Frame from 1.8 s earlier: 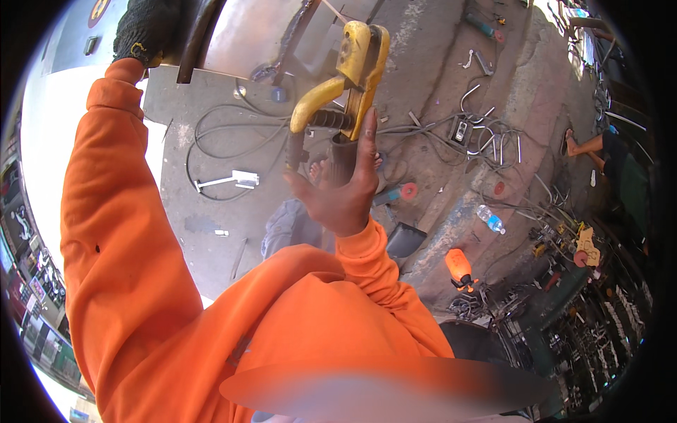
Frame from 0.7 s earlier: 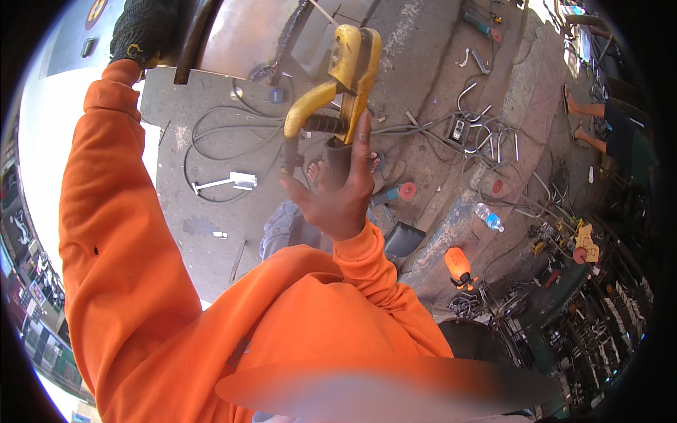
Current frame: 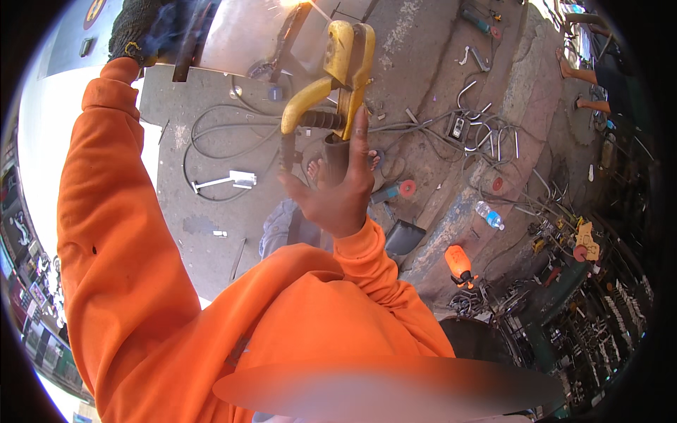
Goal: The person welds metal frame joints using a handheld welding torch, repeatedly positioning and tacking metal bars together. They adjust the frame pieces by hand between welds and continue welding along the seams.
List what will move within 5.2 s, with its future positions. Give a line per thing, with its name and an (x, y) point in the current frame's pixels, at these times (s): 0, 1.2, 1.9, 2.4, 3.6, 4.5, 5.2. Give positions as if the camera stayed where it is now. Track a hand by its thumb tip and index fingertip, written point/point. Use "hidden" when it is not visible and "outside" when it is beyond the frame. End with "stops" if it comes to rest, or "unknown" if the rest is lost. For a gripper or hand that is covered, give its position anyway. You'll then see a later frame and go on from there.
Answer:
yellow electrode holder: (344, 95) (348, 97) (336, 109) (334, 109) (326, 130) (333, 124) (398, 153)
short welding rod stub: (320, 12) (333, 13) (314, 23) hidden (305, 45) (322, 40) (406, 72)
left hand: outside outside outside outside outside outside (138, 90)/(145, 67)
right hand: (286, 175)/(365, 108) (287, 173)/(369, 112) (284, 191)/(358, 125) (283, 189)/(357, 124) (272, 214)/(344, 149) (274, 206)/(352, 138) (365, 211)/(382, 168)

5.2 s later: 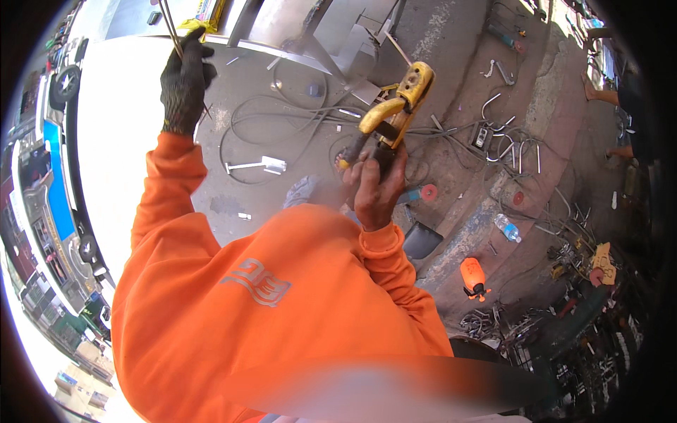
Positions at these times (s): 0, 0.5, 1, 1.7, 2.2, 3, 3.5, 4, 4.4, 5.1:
yellow electrode holder: (396, 114) (202, 155) (212, 181) (229, 153) (237, 181) (253, 184) (258, 182) (263, 182) (264, 179) (255, 161)
metal chipping hammer: hidden hidden hidden (363, 63) (365, 55) (372, 45) (372, 42) (377, 41) (368, 41) (362, 49)
long welding rod: (172, 32) (182, 176) (194, 198) (202, 160) (214, 193) hidden hidden hidden hidden hidden
left hand: (200, 48)/(206, 36) (215, 185)/(232, 175) (220, 199)/(233, 194) (225, 177)/(240, 175) (236, 205)/(254, 201) (252, 209)/(273, 206) (257, 207)/(275, 203) (262, 206)/(281, 201) (262, 205)/(278, 201) (250, 184)/(268, 182)
right hand: (363, 157)/(384, 130) (227, 123)/(230, 94) (261, 6)/outside (371, 87)/(374, 84) (371, 74)/(375, 73) (375, 67)/(381, 69) (374, 64)/(381, 66) (377, 63)/(384, 67) (379, 59)/(385, 61) (381, 71)/(387, 75)

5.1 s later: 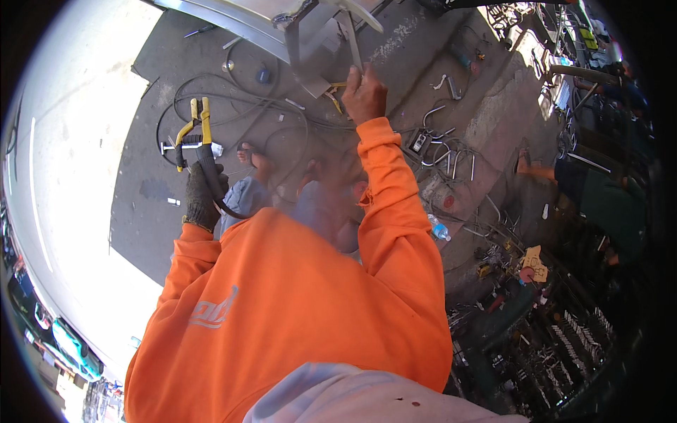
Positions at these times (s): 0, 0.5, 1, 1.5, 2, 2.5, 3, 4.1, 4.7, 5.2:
yellow electrode holder: (202, 137) (205, 140) (210, 142) (214, 142) (203, 138) (171, 115) (242, 38) (348, 73) (323, 72) (324, 58)
metal chipping hammer: (352, 40) (337, 54) (344, 46) (346, 41) (363, 33) outside outside hidden hidden hidden
long welding rod: hidden hidden hidden hidden hidden (144, 132) (193, 63) hidden hidden hidden
left hand: (194, 163)/(211, 162) (196, 164)/(215, 164) (203, 168)/(221, 168) (208, 169)/(226, 168) (197, 163)/(217, 163) (165, 148)/(182, 144) (199, 109)/(210, 83) outside outside outside
right hand: (355, 65)/(358, 70) (343, 82)/(347, 86) (346, 68)/(350, 73) (352, 65)/(357, 70) (352, 63)/(356, 70) outside (212, 92)/(210, 87) (291, 121)/(342, 90) (262, 121)/(333, 87) (263, 108)/(336, 74)

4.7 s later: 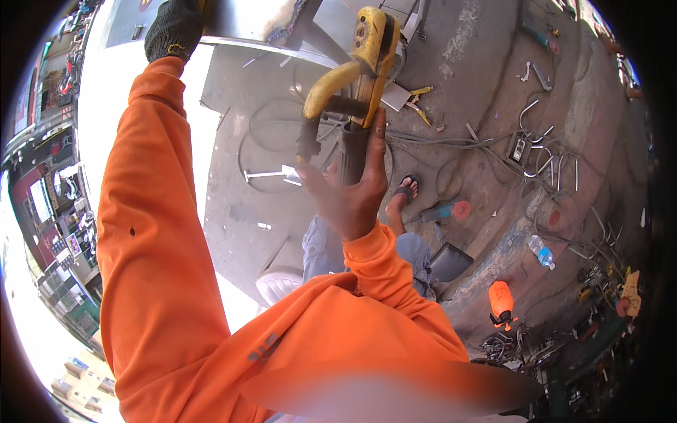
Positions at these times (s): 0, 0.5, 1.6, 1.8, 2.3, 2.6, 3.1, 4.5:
yellow electrode holder: (365, 90) (359, 70) (353, 67) (353, 67) (355, 66) stops
left hand: (193, 5)/outside outside stops
right hand: (302, 169)/(384, 109) (299, 153)/(381, 91) (295, 147)/(372, 86) (295, 147)/(372, 87) (302, 146)/(380, 85) (303, 144)/(379, 84) (305, 144)/(381, 82) (310, 147)/(384, 81)

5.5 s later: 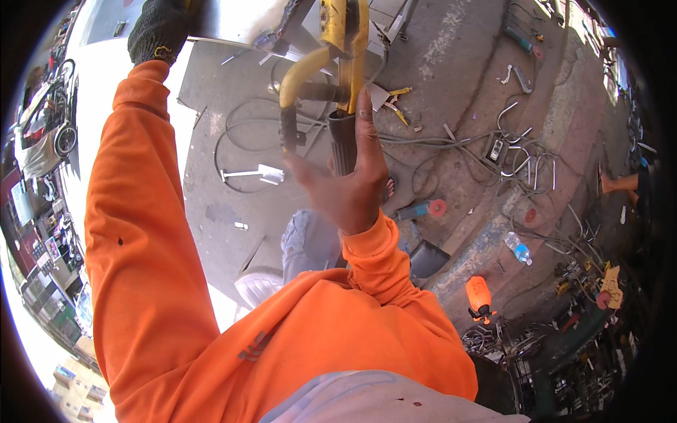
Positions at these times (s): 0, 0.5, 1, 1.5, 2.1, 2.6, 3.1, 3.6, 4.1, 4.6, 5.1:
yellow electrode holder: (341, 74) (360, 81) (352, 75) (349, 72) (347, 72) (348, 75) (346, 75) (346, 77) (346, 77) (349, 77) (355, 82)
left hand: outside outside outside outside outside outside (185, 2)/outside (193, 1)/outside outside stops
right hand: (295, 162)/(368, 93) (308, 163)/(387, 99) (296, 159)/(370, 99) (297, 154)/(370, 93) (297, 153)/(372, 94) (299, 155)/(370, 95) (297, 154)/(368, 95) (297, 158)/(367, 96) (299, 157)/(369, 96) (293, 161)/(364, 98) (300, 162)/(372, 99)

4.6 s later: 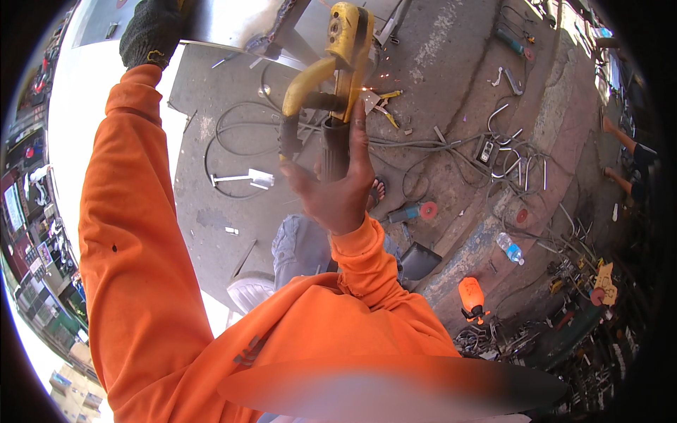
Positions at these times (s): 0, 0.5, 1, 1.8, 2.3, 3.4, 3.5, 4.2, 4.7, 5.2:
long welding rod: hidden (336, 5) (318, 8) (319, 9) hidden hidden hidden hidden hidden hidden
left hand: outside (173, 0)/outside (181, 1)/outside (180, 2)/outside (181, 1)/outside (181, 2)/outside (181, 0)/outside outside outside outside

